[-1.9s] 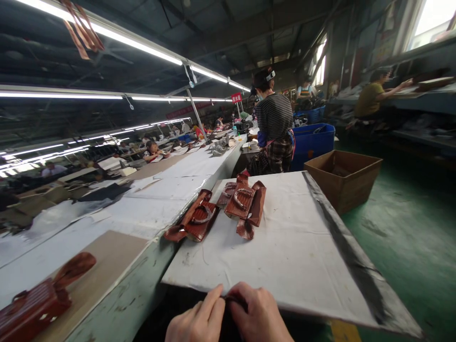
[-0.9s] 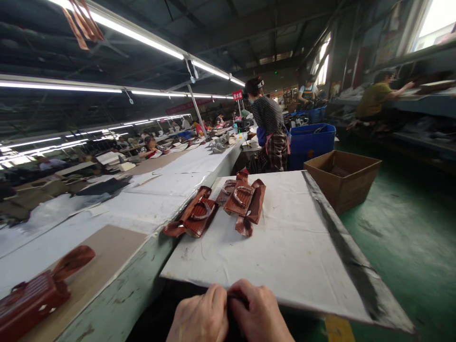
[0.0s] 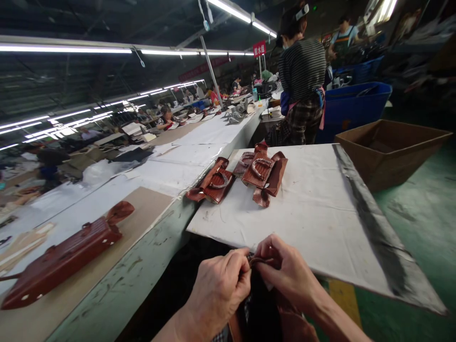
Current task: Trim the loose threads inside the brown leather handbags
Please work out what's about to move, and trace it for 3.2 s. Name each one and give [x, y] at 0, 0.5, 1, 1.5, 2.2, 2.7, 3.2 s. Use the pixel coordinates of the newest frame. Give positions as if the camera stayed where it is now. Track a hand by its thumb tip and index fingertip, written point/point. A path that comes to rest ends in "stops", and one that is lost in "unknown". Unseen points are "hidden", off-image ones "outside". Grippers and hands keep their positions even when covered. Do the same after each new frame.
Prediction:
brown leather handbag: [267, 306] [265, 303] [265, 303] [265, 304] [257, 305] [257, 303] [257, 301]
left hand: [241, 268]/[247, 276] [245, 264]/[251, 266] [243, 265]/[249, 270] [240, 267]/[245, 271] [245, 268]/[245, 273] [247, 266]/[249, 268] [241, 261]/[248, 264]
right hand: [260, 265]/[263, 262] [258, 257]/[247, 263] [258, 259]/[250, 265] [259, 265]/[255, 256] [264, 275]/[255, 267] [265, 275]/[254, 268] [259, 269]/[254, 269]

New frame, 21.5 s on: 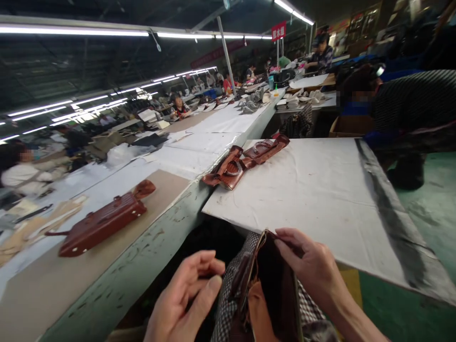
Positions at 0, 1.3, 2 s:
brown leather handbag: [269, 290] [252, 290] [258, 281]
right hand: [279, 242]/[274, 237] [283, 246]/[276, 240] [283, 251]/[277, 244]

